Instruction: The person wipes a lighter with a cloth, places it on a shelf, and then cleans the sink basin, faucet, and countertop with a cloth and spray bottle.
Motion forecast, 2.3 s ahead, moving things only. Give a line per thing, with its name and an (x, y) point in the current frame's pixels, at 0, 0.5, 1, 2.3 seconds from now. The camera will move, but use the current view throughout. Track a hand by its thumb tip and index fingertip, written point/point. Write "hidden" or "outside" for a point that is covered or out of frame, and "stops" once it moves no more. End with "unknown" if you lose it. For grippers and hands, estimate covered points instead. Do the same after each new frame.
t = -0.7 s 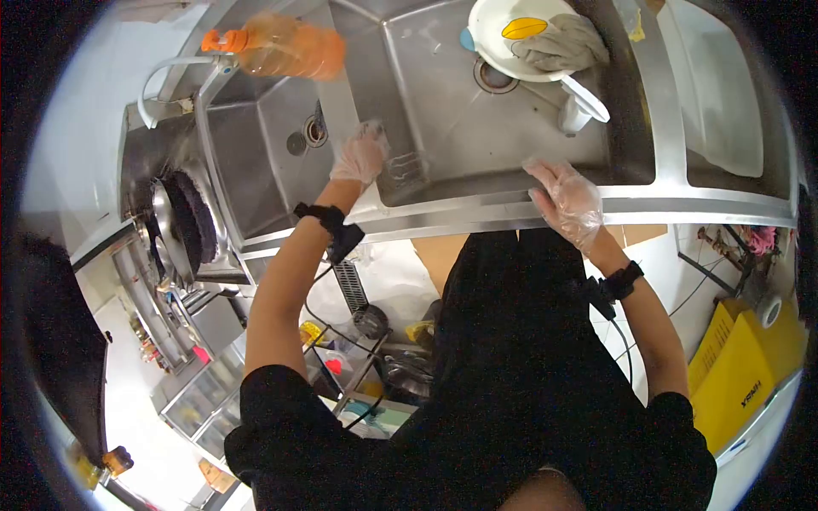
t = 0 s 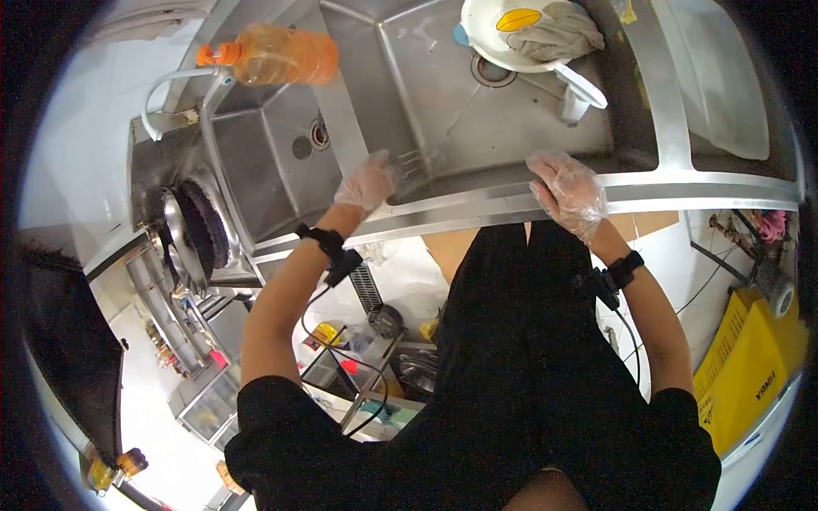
small gray cleaning cloth: (385, 169) (378, 159) (399, 169) (408, 182)
left hand: (386, 181)/(387, 177) (382, 181)/(382, 178) (379, 178)/(388, 163) (363, 181)/(344, 167)
right hand: (538, 184)/(535, 162) (528, 174)/(528, 154) (445, 156)/(452, 138) (401, 187)/(401, 166)

